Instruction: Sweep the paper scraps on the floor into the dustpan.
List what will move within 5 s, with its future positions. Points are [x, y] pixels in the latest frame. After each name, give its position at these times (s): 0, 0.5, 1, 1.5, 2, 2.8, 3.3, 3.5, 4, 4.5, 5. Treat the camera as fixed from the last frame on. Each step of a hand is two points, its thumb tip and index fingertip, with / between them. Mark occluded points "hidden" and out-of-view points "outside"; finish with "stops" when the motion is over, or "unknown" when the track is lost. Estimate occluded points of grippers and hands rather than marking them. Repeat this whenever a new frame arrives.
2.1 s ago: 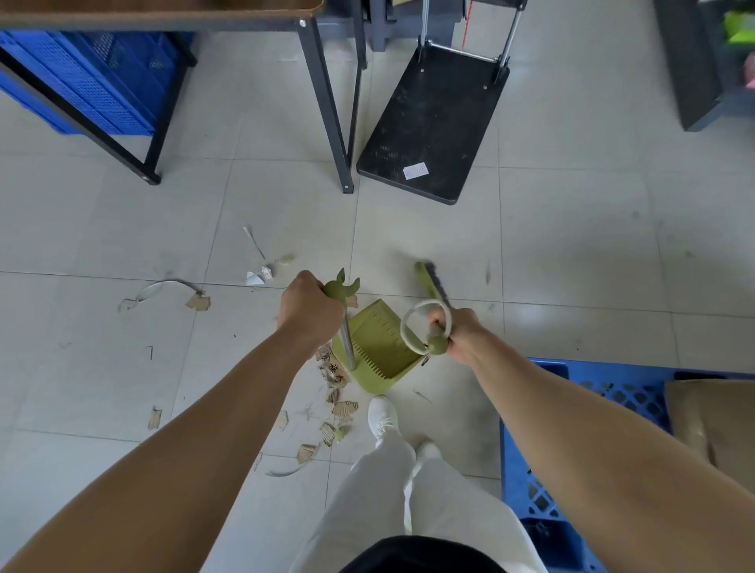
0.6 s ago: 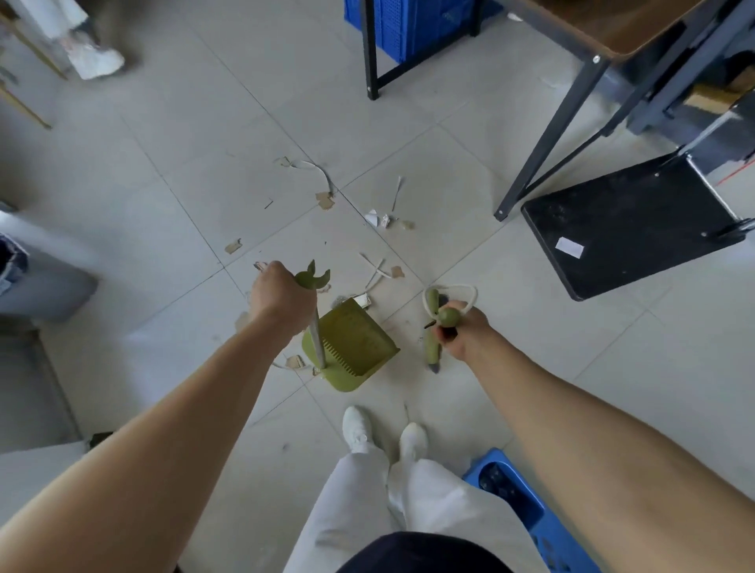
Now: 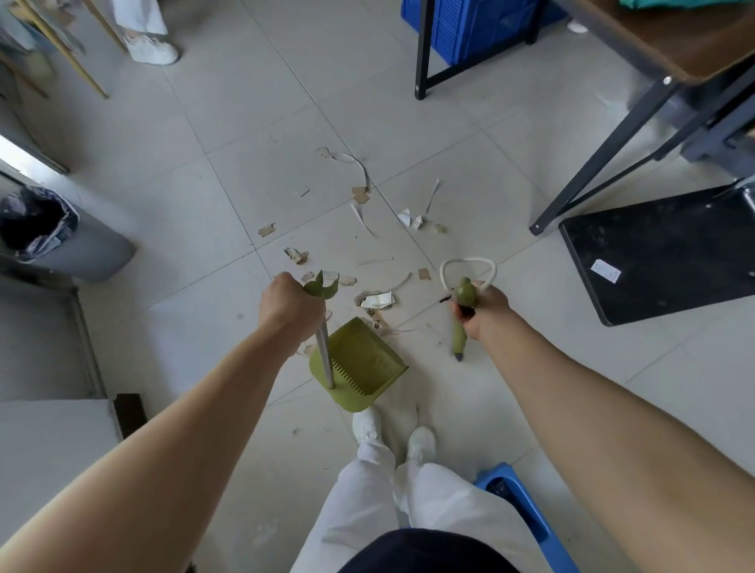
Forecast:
green long-handled dustpan: [356, 364] [326, 335] [386, 284] [442, 253] [446, 227] [428, 159] [448, 130] [466, 119] [487, 112] [476, 81] [439, 59]
green broom with white hanging loop: [461, 310] [392, 279] [494, 267] [513, 245] [511, 197] [458, 142] [513, 102] [492, 102] [503, 79] [517, 76] [454, 56]
paper and cardboard scraps: [373, 301] [328, 272] [327, 329] stops
left hand: [306, 308]/[303, 300] [284, 278]/[284, 275] [357, 232]/[356, 237] [397, 207]/[393, 208] [406, 177]/[401, 185] [389, 117]/[387, 119] [404, 102]/[403, 100] [419, 99]/[423, 93] [439, 79]/[437, 88] [431, 55]/[426, 59] [401, 34]/[401, 30]
right hand: [462, 290]/[463, 282] [419, 278]/[412, 276] [499, 263]/[500, 258] [518, 236]/[512, 232] [516, 193]/[517, 188] [469, 145]/[467, 137] [511, 100]/[507, 85] [492, 106]/[493, 91] [509, 90]/[509, 79] [514, 72]/[516, 62] [465, 64]/[464, 54]

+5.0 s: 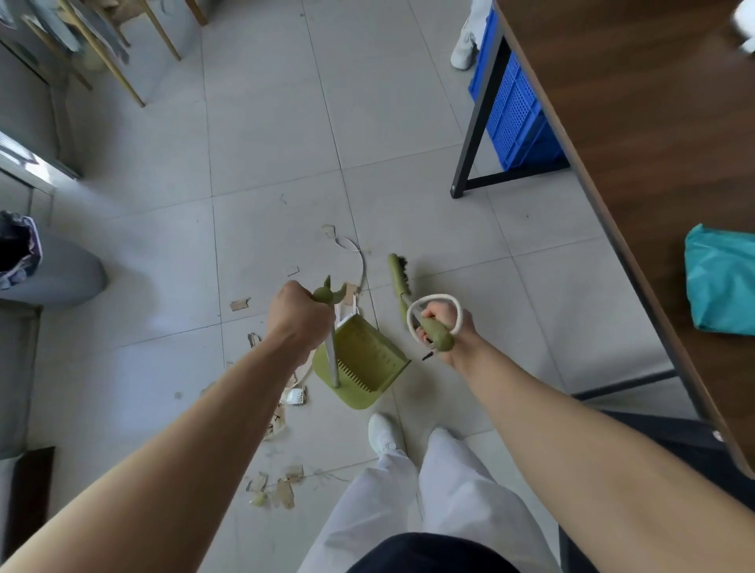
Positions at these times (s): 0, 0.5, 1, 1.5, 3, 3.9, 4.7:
green long-handled dustpan: [360, 362] [394, 302] [387, 276] [362, 291] [316, 564] [368, 376] [381, 246]
green broom with white hanging loop: [415, 310] [461, 267] [417, 216] [372, 248] [347, 433] [442, 284] [417, 209]
left hand: [319, 309]/[320, 307] [344, 270]/[334, 266] [335, 251]/[329, 256] [308, 288]/[299, 284] outside [303, 365]/[306, 363] [331, 220]/[327, 218]
right hand: [428, 321]/[426, 316] [458, 275]/[458, 264] [414, 238]/[415, 237] [385, 263]/[383, 258] [347, 439]/[339, 437] [438, 270]/[443, 273] [434, 214]/[428, 212]

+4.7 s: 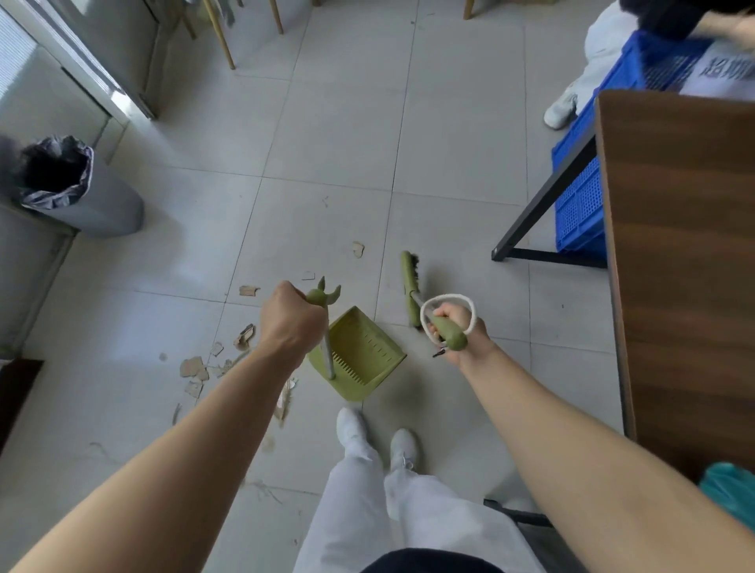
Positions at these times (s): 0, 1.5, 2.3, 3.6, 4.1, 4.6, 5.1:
green long-handled dustpan: [356, 353] [335, 184] [318, 172] [348, 63] [354, 42] [325, 50] [283, 114]
green broom with white hanging loop: [422, 306] [418, 169] [360, 133] [438, 76] [373, 38] [348, 32] [298, 101]
left hand: [316, 307]/[311, 305] [290, 173]/[288, 163] [272, 164]/[265, 153] [316, 42]/[310, 36] [316, 24]/[310, 20] [282, 54]/[276, 42] [243, 123]/[232, 110]
right hand: [438, 319]/[432, 313] [415, 163]/[417, 149] [361, 146]/[358, 138] [435, 68]/[443, 59] [382, 49]/[380, 41] [352, 43]/[350, 33] [315, 101]/[310, 99]

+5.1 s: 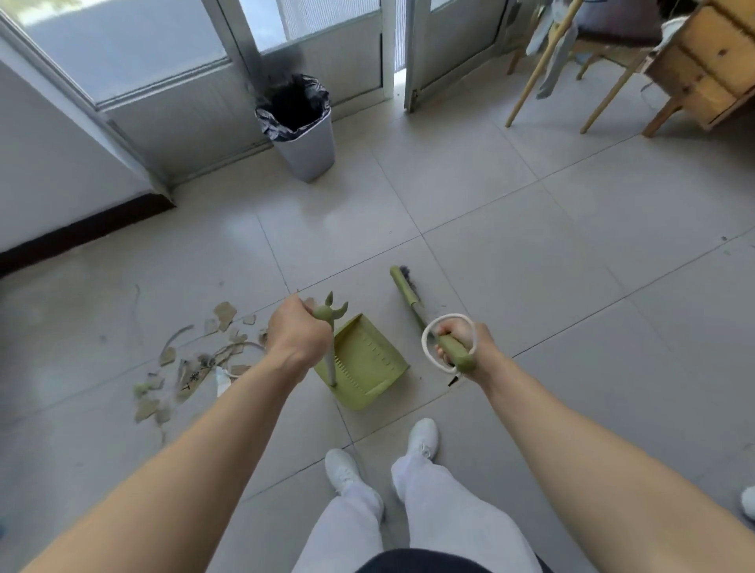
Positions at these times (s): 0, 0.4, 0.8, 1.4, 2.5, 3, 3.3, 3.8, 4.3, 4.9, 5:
green long-handled dustpan: [361, 362] [271, 401] [213, 431] [172, 436] [251, 362] [217, 422] [209, 412] [269, 269] [299, 214] [291, 187] [287, 189]
green broom with white hanging loop: [425, 321] [369, 345] [288, 355] [226, 370] [270, 280] [238, 344] [242, 312] [350, 211] [335, 184] [341, 133] [332, 142]
left hand: [320, 330]/[317, 319] [227, 384]/[220, 372] [176, 400]/[166, 389] [132, 415]/[116, 407] [194, 370]/[176, 366] [162, 420]/[138, 420] [156, 397]/[131, 396] [220, 268]/[207, 259] [252, 214]/[240, 201] [249, 194]/[234, 189] [247, 200]/[231, 196]
right hand: [440, 338]/[436, 334] [368, 355]/[363, 353] [289, 375]/[284, 372] [231, 373]/[229, 371] [276, 291]/[271, 286] [247, 340]/[241, 340] [254, 311]/[251, 311] [343, 222]/[341, 216] [331, 200]/[329, 190] [341, 143]/[336, 139] [334, 145]/[329, 133]

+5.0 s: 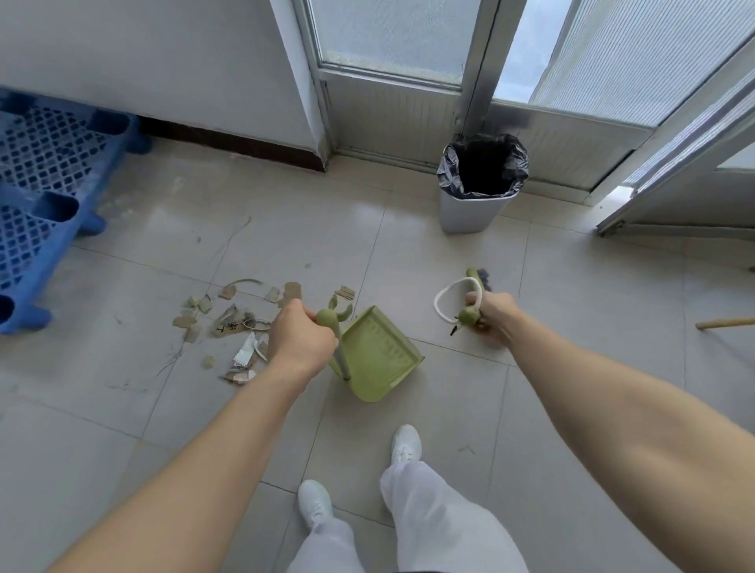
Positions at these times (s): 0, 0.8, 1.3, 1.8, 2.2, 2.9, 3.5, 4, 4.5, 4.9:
green long-handled dustpan: [376, 354] [226, 427] [154, 481] [123, 494] [127, 486] [259, 317] [208, 306] [140, 319] [117, 340] [140, 287]
green broom with white hanging loop: [473, 304] [313, 337] [220, 390] [242, 396] [201, 390] [358, 258] [263, 231] [192, 265] [203, 273] [197, 203]
paper and cardboard scraps: [245, 325] [245, 325] [245, 325] [245, 325] [147, 369] [172, 279] [172, 279] [180, 297] [204, 307] [204, 307]
left hand: [330, 338]/[319, 323] [168, 404]/[159, 388] [100, 457]/[88, 442] [62, 485]/[54, 468] [82, 468]/[57, 465] [202, 311]/[195, 300] [151, 303]/[136, 291] [82, 307]/[77, 302] [57, 332]/[51, 327] [75, 285]/[67, 282]
right hand: [472, 310]/[477, 291] [307, 355]/[299, 353] [232, 397]/[225, 399] [245, 406]/[233, 392] [214, 389]/[207, 390] [352, 261]/[350, 244] [270, 244]/[264, 238] [207, 262]/[201, 257] [204, 273]/[202, 266] [201, 216]/[195, 210]

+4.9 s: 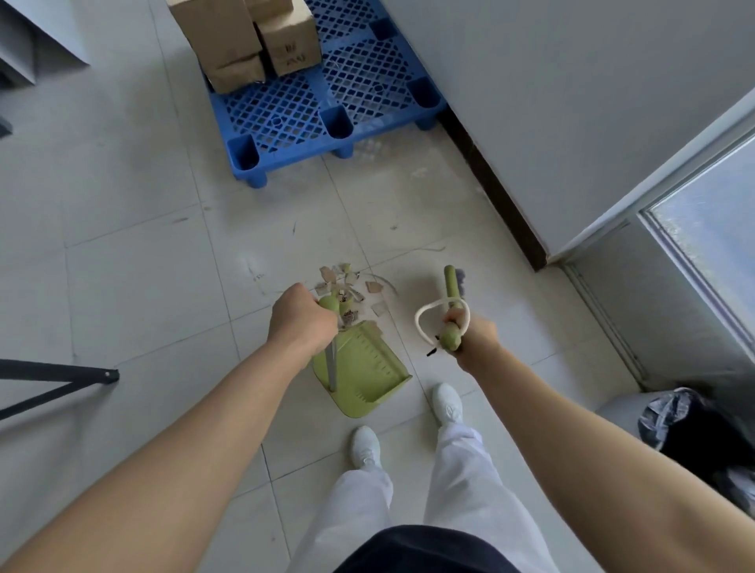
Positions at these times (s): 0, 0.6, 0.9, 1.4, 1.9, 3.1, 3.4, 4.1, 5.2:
green long-handled dustpan: [360, 369] [443, 307] [443, 279] [420, 288] [390, 377] [384, 544] [409, 570] outside outside
green broom with white hanging loop: [453, 312] [465, 261] [483, 222] [427, 265] [428, 316] [424, 386] [437, 421] [430, 430] [284, 518]
paper and cardboard scraps: [350, 298] [350, 298] [350, 298] [345, 288] [337, 318] stops
left hand: [324, 324]/[321, 313] [399, 275]/[393, 262] [398, 259]/[397, 255] [372, 274]/[370, 267] [342, 362]/[336, 362] [309, 545]/[309, 549] outside outside outside
right hand: [444, 321]/[446, 318] [470, 276]/[471, 274] [477, 237]/[480, 236] [439, 270]/[442, 267] [423, 324]/[422, 313] [430, 374]/[434, 379] [424, 406]/[420, 391] [409, 405]/[409, 396] [273, 456]/[268, 457]

